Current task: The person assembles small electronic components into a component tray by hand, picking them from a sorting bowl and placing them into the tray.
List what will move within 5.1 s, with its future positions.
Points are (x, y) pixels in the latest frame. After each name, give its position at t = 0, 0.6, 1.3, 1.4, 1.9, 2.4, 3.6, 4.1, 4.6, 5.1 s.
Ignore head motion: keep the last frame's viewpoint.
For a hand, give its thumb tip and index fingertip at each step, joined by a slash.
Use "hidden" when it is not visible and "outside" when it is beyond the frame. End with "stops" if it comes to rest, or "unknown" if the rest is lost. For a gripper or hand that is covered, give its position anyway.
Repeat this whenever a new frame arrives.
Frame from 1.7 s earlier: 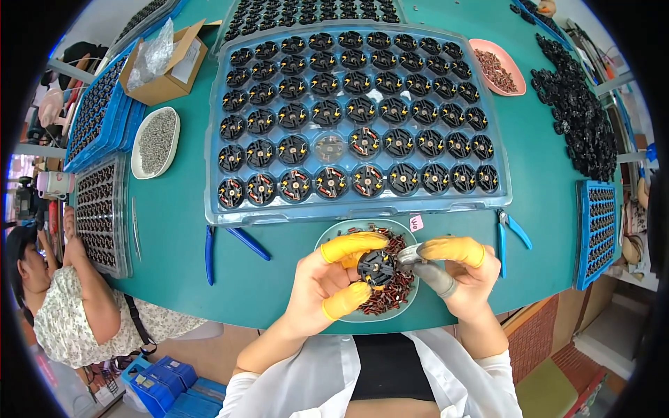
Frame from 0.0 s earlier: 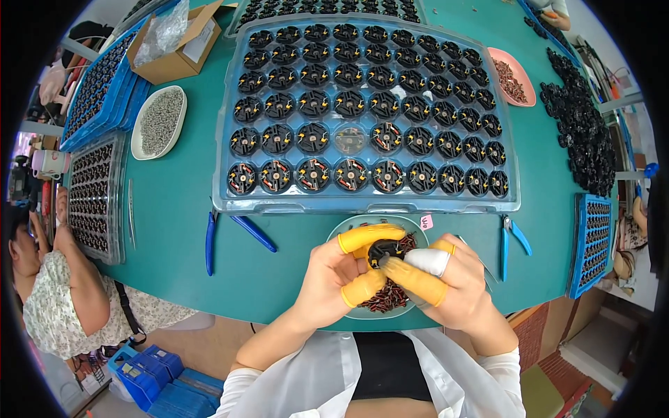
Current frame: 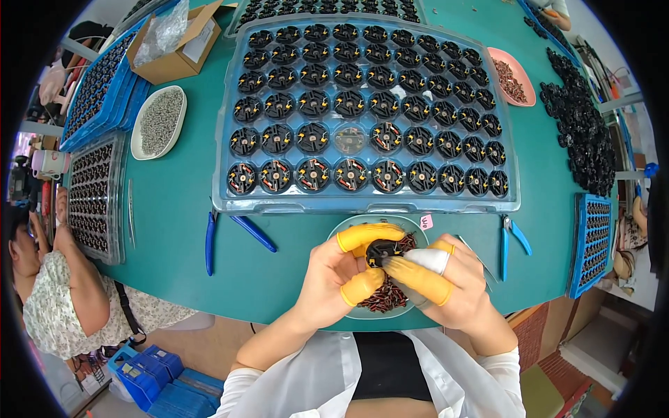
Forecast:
round black plastic motor end cap: (384, 254) (388, 260) (396, 259) (395, 261) (371, 244) (368, 241) (385, 234) (387, 239) (384, 237) (320, 235)
small copper coil inductor: hidden hidden hidden hidden hidden (382, 243) (397, 236) (399, 241) (366, 235) (330, 229)
left hand: (388, 276)/(393, 228) (406, 289)/(401, 242) (390, 285)/(384, 246) (388, 287)/(385, 247) (372, 263)/(358, 224) (375, 257)/(350, 215) (391, 254)/(367, 214) (391, 258)/(366, 216) (390, 259)/(367, 215) (324, 259)/(305, 206)
right hand: (402, 281)/(393, 267) (398, 291)/(421, 249) (402, 280)/(423, 240) (400, 279)/(420, 234) (384, 275)/(399, 252) (386, 263)/(396, 251) (399, 256)/(411, 243) (407, 258)/(417, 247) (400, 264)/(403, 251) (373, 263)/(367, 244)

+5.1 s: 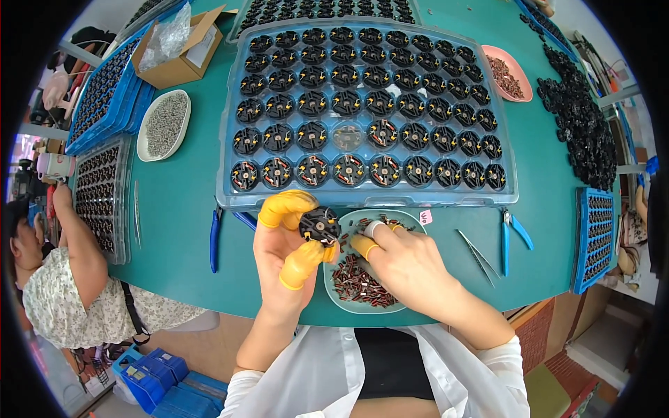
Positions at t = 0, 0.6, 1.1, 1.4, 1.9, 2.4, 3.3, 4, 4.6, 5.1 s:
round black plastic motor end cap: (319, 227) (343, 236) (359, 246) (373, 259) (375, 261) (384, 262) (386, 255) stops
small copper coil inductor: (328, 222) (330, 242) (346, 249) (362, 256) (364, 254) hidden hidden hidden hidden hidden
small copper coil inductor: hidden (410, 254) (407, 246) (404, 257) (400, 268) (395, 274) (394, 267) (393, 268) (393, 266) (385, 252)
left hand: (322, 249)/(304, 200) (353, 262)/(334, 197) (359, 278)/(368, 218) (358, 276)/(379, 227) (365, 287)/(381, 235) (377, 285)/(391, 231) (382, 274)/(393, 227) stops
right hand: (373, 259)/(367, 239) (414, 248)/(409, 232) (413, 258)/(418, 231) (408, 266)/(412, 249) (403, 279)/(409, 262) (404, 286)/(406, 267) (407, 275)/(407, 258) stops

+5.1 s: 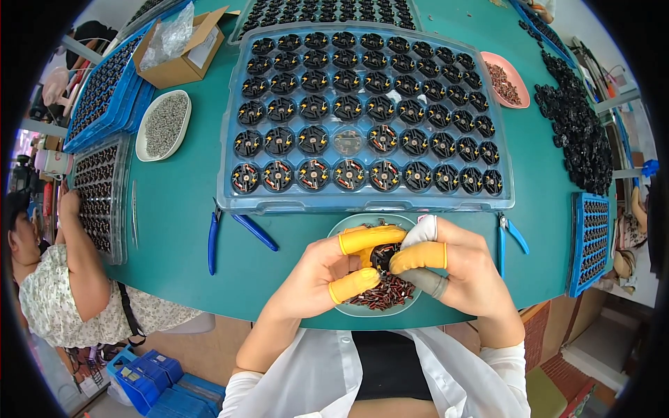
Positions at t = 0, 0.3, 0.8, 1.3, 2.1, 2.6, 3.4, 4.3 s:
round black plastic motor end cap: (386, 258) (377, 249) (382, 248) (393, 250) (375, 242) (373, 240) (378, 235) (388, 238)
small copper coil inductor: (384, 255) (380, 247) (382, 244) (392, 245) (368, 238) (364, 235) (371, 229) (380, 231)
left hand: (380, 279)/(394, 231) (380, 267)/(378, 227) (386, 266)/(377, 227) (400, 274)/(389, 233) (378, 261)/(372, 221) (381, 260)/(368, 217) (391, 255)/(366, 212) (397, 256)/(378, 211)
right hand: (403, 277)/(402, 263) (399, 271)/(398, 256) (404, 265)/(417, 247) (404, 270)/(414, 253) (391, 276)/(401, 253) (394, 261)/(402, 254) (395, 257)/(409, 241) (402, 262)/(412, 248)

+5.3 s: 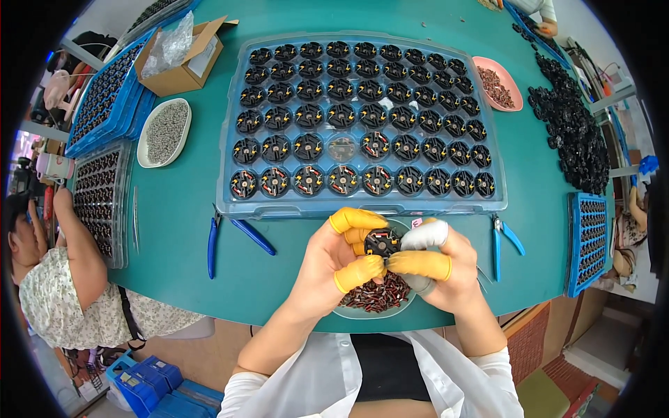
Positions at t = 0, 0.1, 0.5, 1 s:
round black plastic motor end cap: (382, 245) (380, 245) (384, 255) (341, 147)
small copper coil inductor: (380, 235) (379, 236) (381, 251) hidden
left hand: (384, 261)/(377, 223) (380, 265)/(375, 223) (388, 286)/(381, 236) (342, 156)/(327, 128)
right hand: (394, 268)/(398, 260) (403, 267)/(407, 260) (393, 273)/(408, 241) (371, 292)/(362, 280)

